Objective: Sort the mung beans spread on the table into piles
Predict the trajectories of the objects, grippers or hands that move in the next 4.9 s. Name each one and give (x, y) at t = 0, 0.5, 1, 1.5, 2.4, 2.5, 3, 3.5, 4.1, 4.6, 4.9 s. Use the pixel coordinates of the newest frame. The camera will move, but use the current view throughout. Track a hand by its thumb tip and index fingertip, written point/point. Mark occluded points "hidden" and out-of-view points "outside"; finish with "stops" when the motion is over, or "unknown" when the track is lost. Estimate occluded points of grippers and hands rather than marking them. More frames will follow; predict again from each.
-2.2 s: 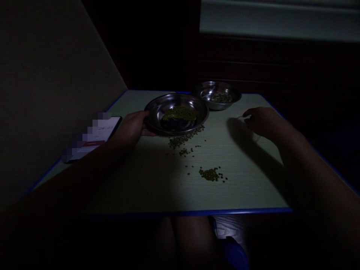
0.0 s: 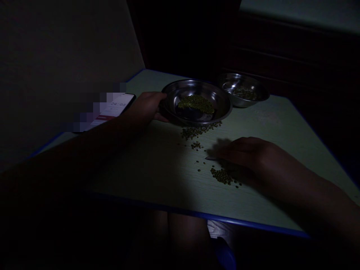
clear plastic scraper: (213, 155) (208, 159) (205, 155) (210, 161) (209, 149) (210, 150) (215, 139) (203, 133) (199, 147) (208, 147) (211, 148)
right hand: (226, 161)/(209, 156) (225, 163)/(208, 160) (220, 159)/(205, 156) (226, 165)/(208, 161) (222, 154)/(208, 149) (224, 156)/(207, 152) (231, 151)/(212, 144) (216, 141)/(197, 135) (215, 152)/(193, 148) (226, 152)/(205, 149) (226, 152)/(207, 152)

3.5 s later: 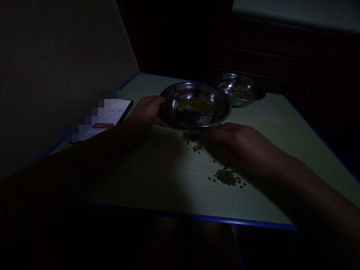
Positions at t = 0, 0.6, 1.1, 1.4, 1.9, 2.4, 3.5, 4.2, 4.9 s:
clear plastic scraper: (204, 135) (200, 149) (210, 148) (213, 149) (211, 153) (212, 156) (213, 156) (215, 144) (226, 167)
right hand: (217, 142)/(198, 137) (217, 153)/(195, 150) (228, 152)/(207, 150) (228, 152)/(209, 154) (230, 157)/(214, 161) (229, 157)/(215, 164) (235, 157)/(213, 163) (228, 148)/(211, 147) (240, 167)/(230, 181)

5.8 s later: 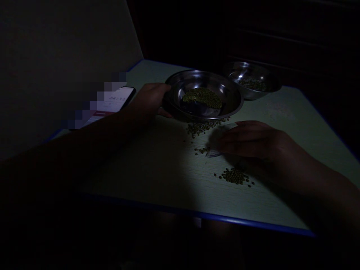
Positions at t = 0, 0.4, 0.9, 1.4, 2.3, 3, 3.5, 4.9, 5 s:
clear plastic scraper: (218, 144) (217, 145) (218, 145) (217, 145) (224, 147) (220, 140) (218, 142) (223, 141) (224, 134)
right hand: (229, 152)/(212, 156) (226, 152)/(209, 156) (230, 150)/(212, 160) (229, 150)/(209, 158) (234, 153)/(220, 162) (231, 144)/(214, 142) (231, 145)/(214, 142) (238, 146)/(216, 141) (244, 142)/(224, 136)

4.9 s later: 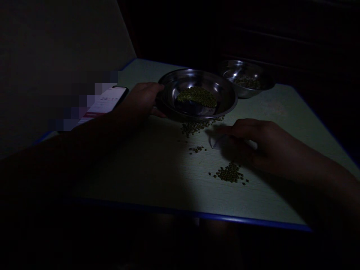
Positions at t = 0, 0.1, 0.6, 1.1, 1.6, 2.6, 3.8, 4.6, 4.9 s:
clear plastic scraper: (218, 140) (219, 133) (210, 136) (221, 128) (222, 127) (256, 115) (210, 145) (209, 146) (215, 147)
right hand: (233, 145)/(212, 140) (239, 141)/(219, 135) (227, 141)/(214, 138) (235, 130)/(222, 124) (235, 130)/(223, 124) (261, 117)/(257, 109) (227, 143)/(210, 147) (226, 147)/(208, 149) (226, 152)/(206, 153)

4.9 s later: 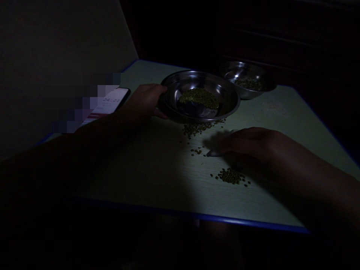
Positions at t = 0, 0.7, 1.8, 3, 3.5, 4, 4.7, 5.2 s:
clear plastic scraper: (217, 148) (211, 153) (218, 158) (209, 166) (205, 164) (220, 135) (207, 151) (209, 150)
right hand: (228, 153)/(208, 154) (227, 157)/(206, 157) (231, 158)/(213, 166) (226, 168)/(210, 176) (229, 162)/(207, 170) (236, 141)/(218, 140) (222, 151)/(207, 153) (225, 148)/(208, 150)

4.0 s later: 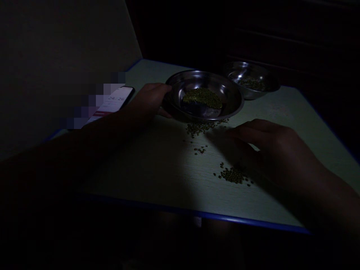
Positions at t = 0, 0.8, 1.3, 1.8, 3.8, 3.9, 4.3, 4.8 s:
clear plastic scraper: (223, 135) (210, 150) (212, 149) (210, 147) (223, 148) (223, 144) (217, 148) (224, 146)
right hand: (239, 141)/(221, 139) (225, 150)/(210, 152) (228, 148)/(211, 149) (224, 147)/(207, 148) (234, 149)/(216, 151) (237, 146)/(217, 149) (232, 147)/(214, 149) (234, 147)/(223, 151)

